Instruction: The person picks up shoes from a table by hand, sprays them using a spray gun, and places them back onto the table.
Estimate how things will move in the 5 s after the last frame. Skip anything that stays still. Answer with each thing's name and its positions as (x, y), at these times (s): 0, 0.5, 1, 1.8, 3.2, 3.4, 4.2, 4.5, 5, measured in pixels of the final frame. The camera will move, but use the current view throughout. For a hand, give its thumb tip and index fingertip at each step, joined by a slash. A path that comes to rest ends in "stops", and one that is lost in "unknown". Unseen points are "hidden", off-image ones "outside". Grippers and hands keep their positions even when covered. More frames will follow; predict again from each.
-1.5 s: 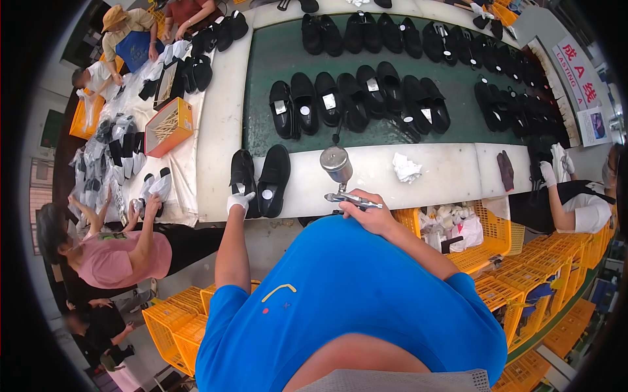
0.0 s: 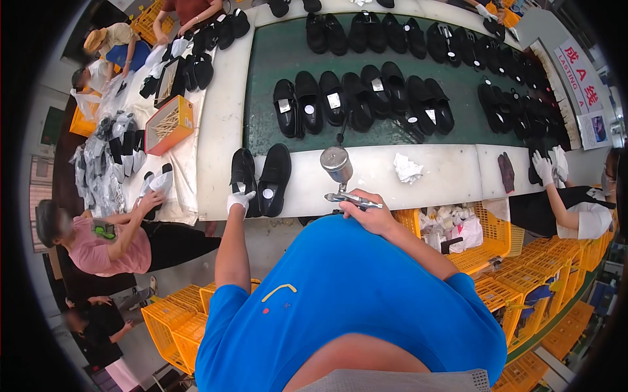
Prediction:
black slip-on shoe: (243, 173) (243, 174) (237, 183) (251, 191) (235, 179) (221, 183) (238, 201) stops
metal spray gun with cup: (342, 186) (333, 190) (288, 211) (285, 225) (280, 225) (272, 216) (239, 185) (238, 187) (230, 198)
left hand: (256, 193)/(243, 194) (255, 192)/(246, 194) (238, 199)/(234, 193) (233, 217)/(258, 222) (219, 187)/(231, 184) (203, 195)/(217, 191) (217, 205)/(232, 205) stops
right hand: (343, 205)/(343, 206) (333, 208)/(335, 211) (285, 230)/(289, 228) (279, 241)/(283, 244) (275, 241)/(277, 240) (266, 236)/(272, 232) (233, 203)/(248, 202) (233, 207)/(246, 203) (228, 217)/(243, 214)

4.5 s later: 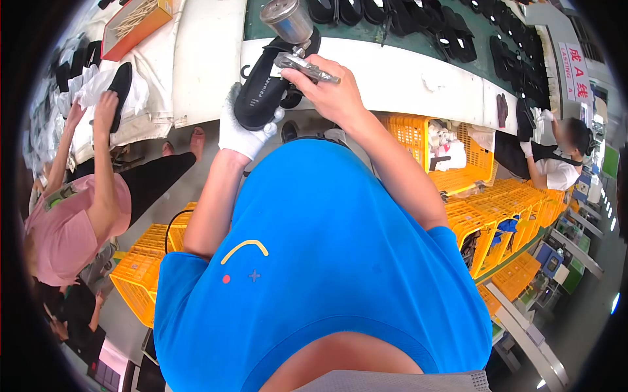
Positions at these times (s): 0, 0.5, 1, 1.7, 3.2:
black slip-on shoe: (267, 81) (268, 82) (271, 80) (270, 90) (251, 70)
metal spray gun with cup: (297, 50) (286, 63) (277, 75) (341, 73) (359, 69)
left hand: (240, 84)/(270, 80) (240, 85)/(270, 81) (238, 88)/(263, 80) (250, 93)/(290, 82) (280, 103)/(281, 100)
right hand: (285, 77)/(301, 75) (280, 90)/(299, 89) (274, 104)/(289, 101) (325, 108)/(334, 101) (340, 94)/(351, 94)

